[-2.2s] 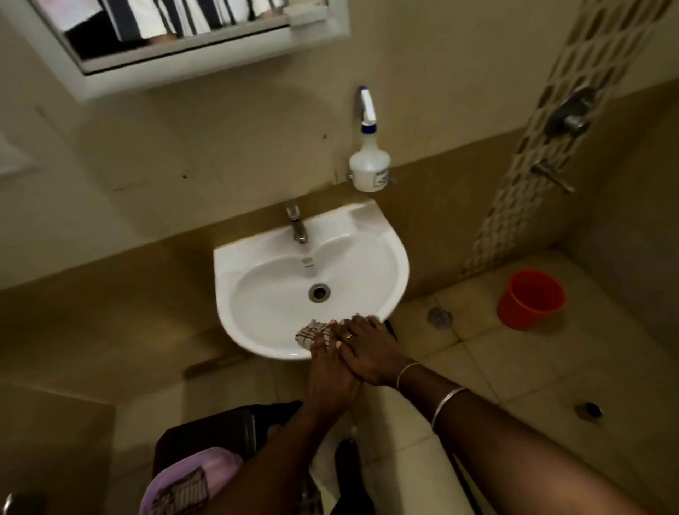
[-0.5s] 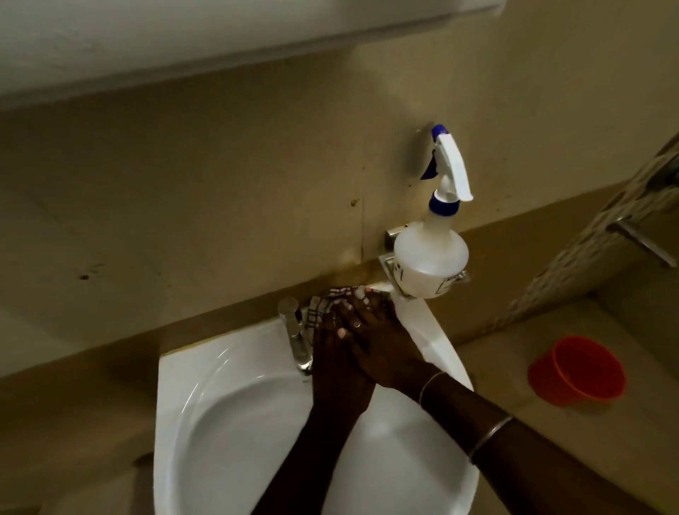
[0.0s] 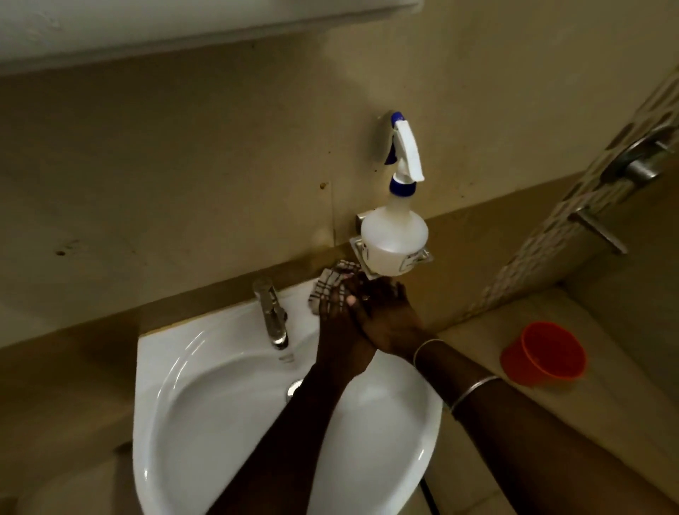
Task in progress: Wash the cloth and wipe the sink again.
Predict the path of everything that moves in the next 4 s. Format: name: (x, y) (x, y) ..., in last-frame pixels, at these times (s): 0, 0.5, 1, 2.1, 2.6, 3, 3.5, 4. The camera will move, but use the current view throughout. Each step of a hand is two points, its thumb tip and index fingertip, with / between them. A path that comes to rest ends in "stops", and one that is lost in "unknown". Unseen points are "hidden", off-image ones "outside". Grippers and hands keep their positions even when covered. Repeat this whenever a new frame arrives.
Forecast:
beige checkered cloth: (335, 287) (403, 386) outside (205, 322) (259, 332) (312, 305) (327, 300) (370, 406)
left hand: (372, 307)/(354, 278) (422, 414)/(402, 376) outside (228, 371)/(221, 334) (270, 374)/(272, 341) (238, 361)/(246, 335) (245, 363)/(249, 344) (216, 444)/(219, 415)
right hand: (353, 299)/(351, 278) (409, 407)/(403, 377) outside (216, 356)/(223, 323) (276, 364)/(283, 330) (308, 336)/(322, 308) (332, 330)/(338, 298) (367, 431)/(374, 393)

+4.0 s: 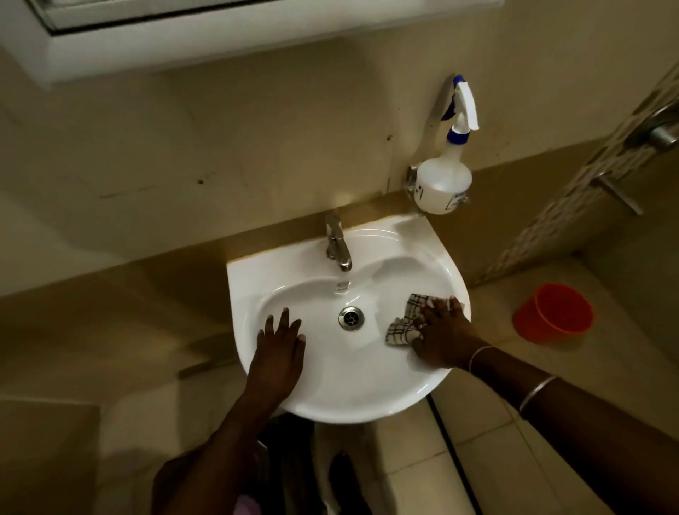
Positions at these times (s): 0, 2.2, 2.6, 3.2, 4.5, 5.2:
beige checkered cloth: (413, 321) (338, 379) (418, 318) (362, 269) (290, 313) (388, 295)
left hand: (298, 337)/(296, 320) (353, 399)/(358, 370) (443, 343)/(429, 319) (403, 276)/(371, 285) (310, 341)/(292, 319) (396, 323)/(395, 312)

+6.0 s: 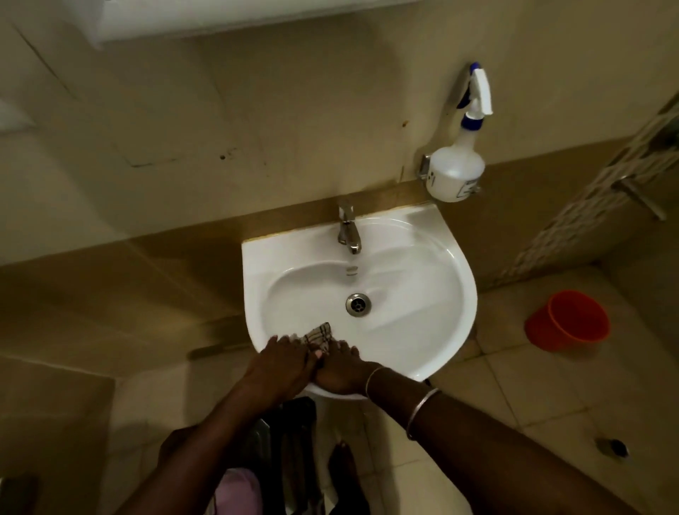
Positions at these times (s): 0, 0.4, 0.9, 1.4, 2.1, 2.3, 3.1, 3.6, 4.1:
beige checkered cloth: (317, 339) (379, 356) (439, 301) (409, 240) (290, 279) (292, 281) (334, 287) (330, 299) (344, 311)
left hand: (319, 352)/(311, 352) (381, 371)/(372, 367) (445, 318)/(432, 313) (408, 298)/(411, 288) (295, 299)/(294, 289) (290, 298)/(291, 287) (307, 273)/(316, 267) (308, 290)/(302, 273) (331, 306)/(328, 283)
right hand: (304, 367)/(313, 341) (376, 376)/(387, 374) (437, 323)/(437, 296) (416, 259)/(421, 226) (297, 302)/(291, 271) (297, 292)/(290, 277) (358, 289)/(351, 290) (370, 309)/(384, 291) (381, 303)/(344, 318)

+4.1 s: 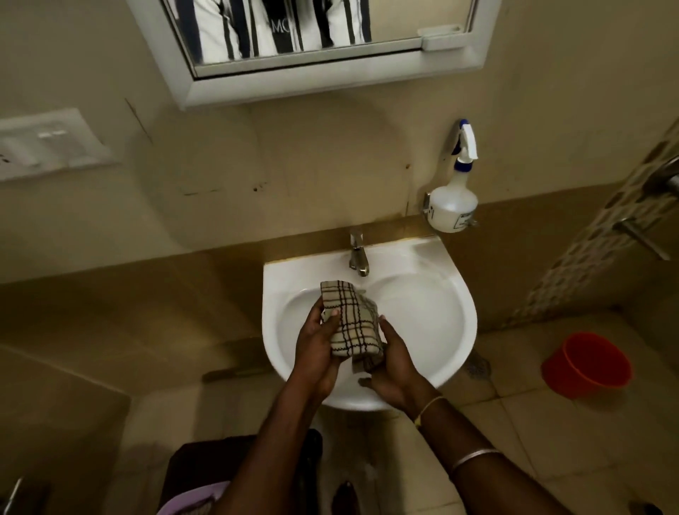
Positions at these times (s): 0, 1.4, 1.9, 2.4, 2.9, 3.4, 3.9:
beige checkered cloth: (351, 323) (206, 422) (162, 489) outside outside (214, 514) outside
left hand: (339, 316)/(338, 297) (189, 426)/(194, 404) (145, 503)/(146, 475) outside/(189, 512) outside/(215, 511) outside outside
right hand: (384, 319)/(351, 332) (220, 418)/(216, 403) (176, 481)/(186, 464) outside/(220, 505) (228, 507)/(237, 494) outside outside

